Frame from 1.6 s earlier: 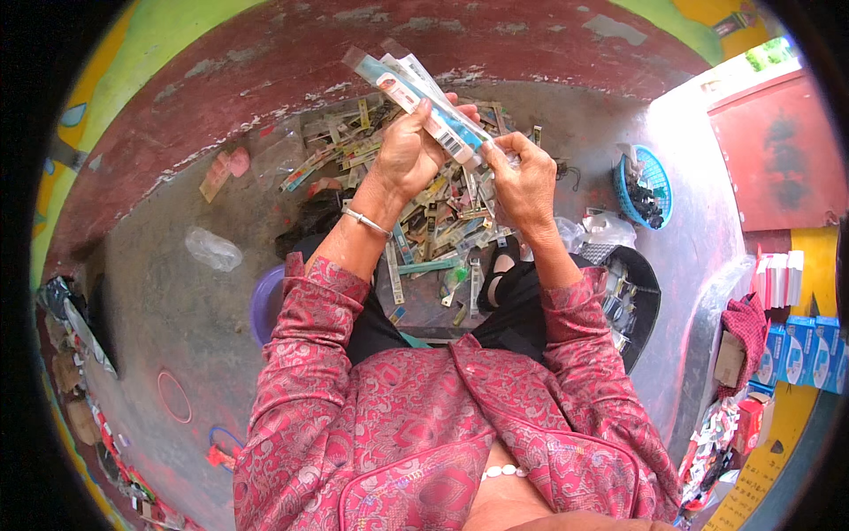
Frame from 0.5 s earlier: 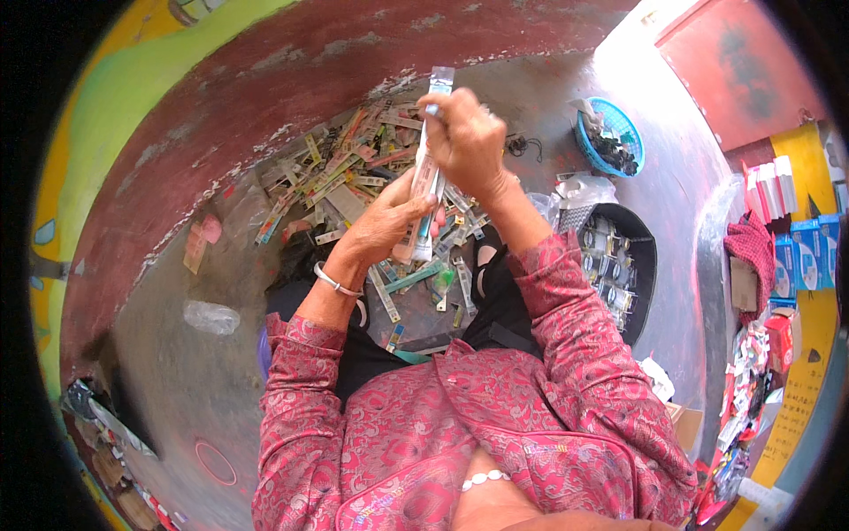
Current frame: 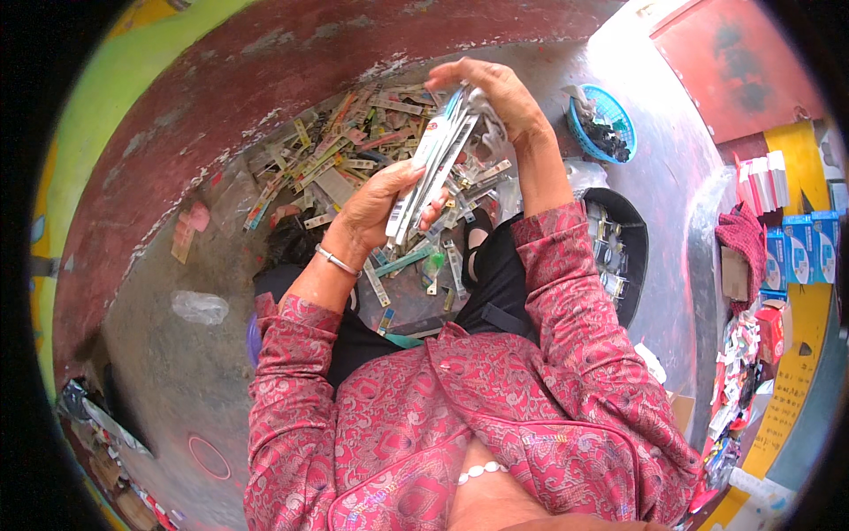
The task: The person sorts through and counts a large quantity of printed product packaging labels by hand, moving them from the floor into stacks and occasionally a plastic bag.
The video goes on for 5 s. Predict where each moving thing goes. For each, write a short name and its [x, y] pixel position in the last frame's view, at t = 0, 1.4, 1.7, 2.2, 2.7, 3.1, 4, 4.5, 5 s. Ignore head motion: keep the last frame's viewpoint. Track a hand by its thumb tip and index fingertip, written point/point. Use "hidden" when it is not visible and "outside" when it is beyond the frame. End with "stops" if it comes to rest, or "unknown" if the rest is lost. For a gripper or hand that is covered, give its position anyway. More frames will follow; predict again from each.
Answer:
bundle of long blue-and-white packages: [432, 162] [428, 158] [437, 133] [426, 158] [415, 147] [439, 121] [407, 135] [416, 156] [378, 134]
crumpled whitish cloth rag: [491, 126] [470, 174] [470, 175] [470, 176] [470, 178] [469, 165] [490, 119] [469, 132] [454, 121]
left hand: [423, 169]/[448, 168] [431, 180]/[446, 174] [442, 183]/[448, 157] [435, 194]/[449, 172] [402, 160]/[445, 161] [423, 186]/[426, 173] [404, 161]/[436, 143] [425, 165]/[451, 150] [384, 141]/[406, 122]
right hand: [463, 61]/[439, 73] [426, 126]/[425, 115] [427, 110]/[437, 113] [457, 68]/[463, 64] [419, 134]/[395, 129] [432, 107]/[425, 105] [510, 55]/[499, 59] [464, 70]/[466, 65] [490, 54]/[477, 72]

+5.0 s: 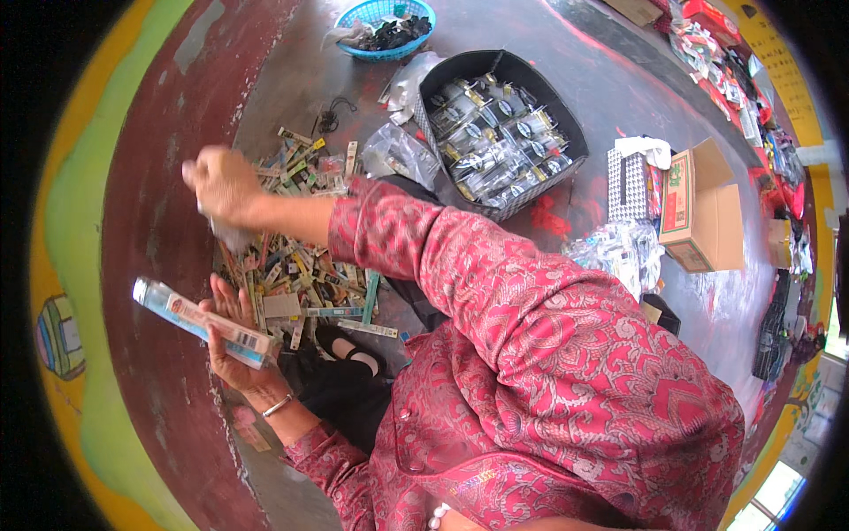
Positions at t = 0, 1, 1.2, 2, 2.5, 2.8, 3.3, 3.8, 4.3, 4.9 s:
bundle of long blue-and-white packages: [206, 323] [199, 323] [197, 307] [288, 92] [329, 93] [381, 86] [385, 160] [402, 145] [452, 198] [419, 168]
crumpled whitish cloth rag: [232, 235] [266, 315] [275, 294] [293, 216] [247, 231] [244, 266] [275, 266] [275, 264] [272, 267] [277, 274]
left hand: [211, 322]/[209, 289] [235, 330]/[229, 311] [242, 313]/[235, 303] [273, 209]/[280, 203] [227, 240]/[224, 224] [229, 273]/[223, 255] [257, 268]/[254, 251] [260, 270]/[256, 251] [256, 272]/[254, 254] [262, 279]/[260, 262]
right hand: [184, 179]/[201, 191] [228, 349]/[221, 320] [226, 332]/[221, 319] [267, 78]/[267, 82] [335, 83]/[323, 82] [370, 81]/[375, 79] [386, 167]/[390, 167] [393, 150]/[398, 150] [433, 195]/[437, 197] [402, 166]/[412, 159]

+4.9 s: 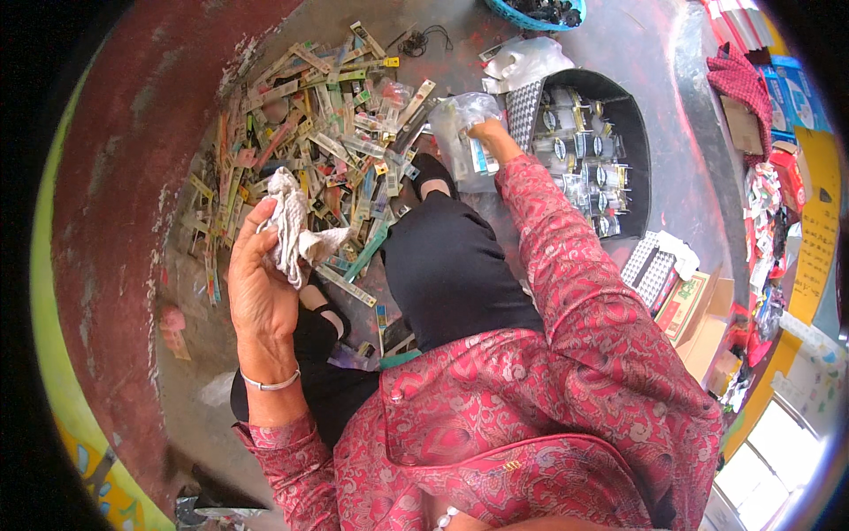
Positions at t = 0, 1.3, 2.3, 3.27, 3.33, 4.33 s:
crumpled whitish cloth rag: [292, 228] [313, 244] [369, 204] [384, 195] [380, 200] [350, 270]
left hand: [270, 230]/[273, 200] [295, 239]/[300, 216] [365, 182]/[361, 208] [397, 176]/[383, 186] [391, 181]/[377, 193] [348, 250]/[340, 275]
right hand: [461, 134]/[473, 133] [473, 140]/[484, 123] [455, 142]/[459, 144] [458, 142]/[468, 127] [457, 140]/[466, 123] [469, 107]/[460, 114]

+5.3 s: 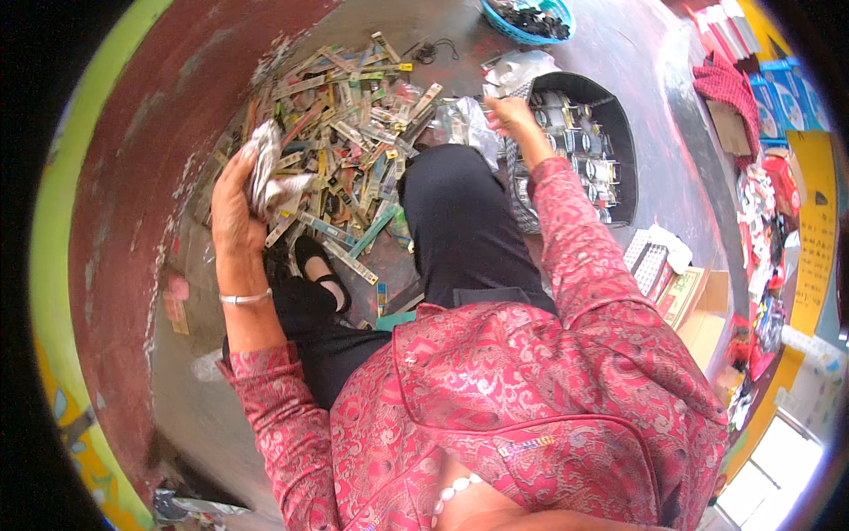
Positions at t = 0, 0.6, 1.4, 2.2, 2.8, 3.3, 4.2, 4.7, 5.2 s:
crumpled whitish cloth rag: [269, 170] [290, 180] [315, 185] [254, 142] [343, 66] hidden hidden hidden hidden
small lavender packet: hidden hidden hidden hidden hidden hidden [373, 118] [373, 118] [316, 154]
left hand: [252, 153]/[262, 140] [278, 161]/[282, 151] [310, 165]/[313, 158] [226, 134]/[247, 123] [182, 175]/[197, 159] [208, 186]/[219, 172] [241, 178]/[248, 167] [249, 171]/[257, 164] [261, 167]/[270, 162]
right hand: [483, 99]/[488, 113] [457, 82]/[449, 86] [456, 87]/[450, 98] [377, 38]/[373, 42] [310, 27]/[312, 44] [399, 122]/[398, 122] [307, 155]/[320, 151] [410, 130]/[417, 134] [331, 151]/[340, 145]

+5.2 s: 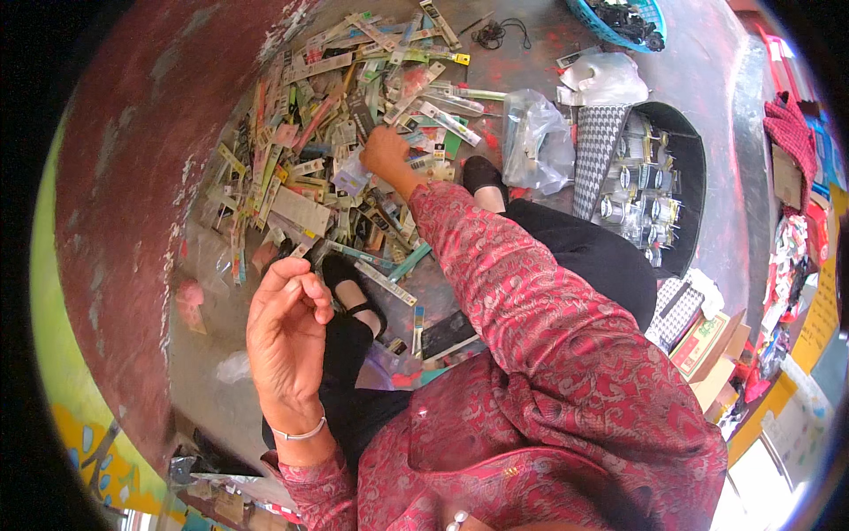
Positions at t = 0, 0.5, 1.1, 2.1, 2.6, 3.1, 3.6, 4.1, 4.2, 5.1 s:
small lavender packet: [352, 174] [370, 163] stops
long teal package: hidden hidden hidden hidden [404, 142] [440, 182] stops
left hand: [289, 283]/[300, 265] [294, 281]/[304, 260] [292, 280]/[298, 265] [325, 259]/[332, 247] [332, 262]/[341, 251] [340, 259]/[348, 248] [342, 256]/[348, 245] [352, 257]/[354, 248] stops
right hand: [367, 151]/[378, 142] [406, 133]/[405, 124] [444, 136]/[447, 131] [433, 133]/[435, 130] [387, 203]/[389, 198] [472, 96]/[475, 93] [463, 55]/[464, 47] [381, 168]/[384, 163] [380, 182]/[383, 175] [432, 122]/[430, 116]

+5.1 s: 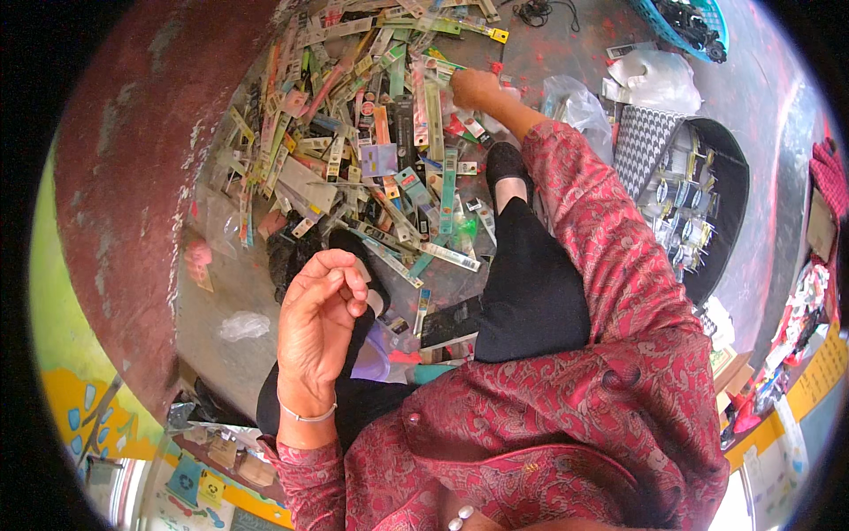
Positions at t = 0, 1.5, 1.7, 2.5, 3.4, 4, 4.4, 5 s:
crumpled whitish cloth rag: hidden hidden hidden hidden [514, 120] [504, 133] [501, 122] [466, 125]
long clear package with yellow tip: [478, 28] [469, 28] [468, 16] [463, 59] [471, 57] [469, 57] [461, 52] [461, 52]
green-and-white card package: [471, 126] [471, 126] [471, 126] [471, 126] [471, 126] [454, 103] [443, 102] hidden
right hand: [461, 98]/[460, 91] [495, 37]/[502, 32] [482, 40]/[488, 31] [438, 88]/[442, 86] [477, 94]/[485, 89] [480, 109]/[486, 100] [466, 101]/[468, 103] [429, 95]/[434, 106]

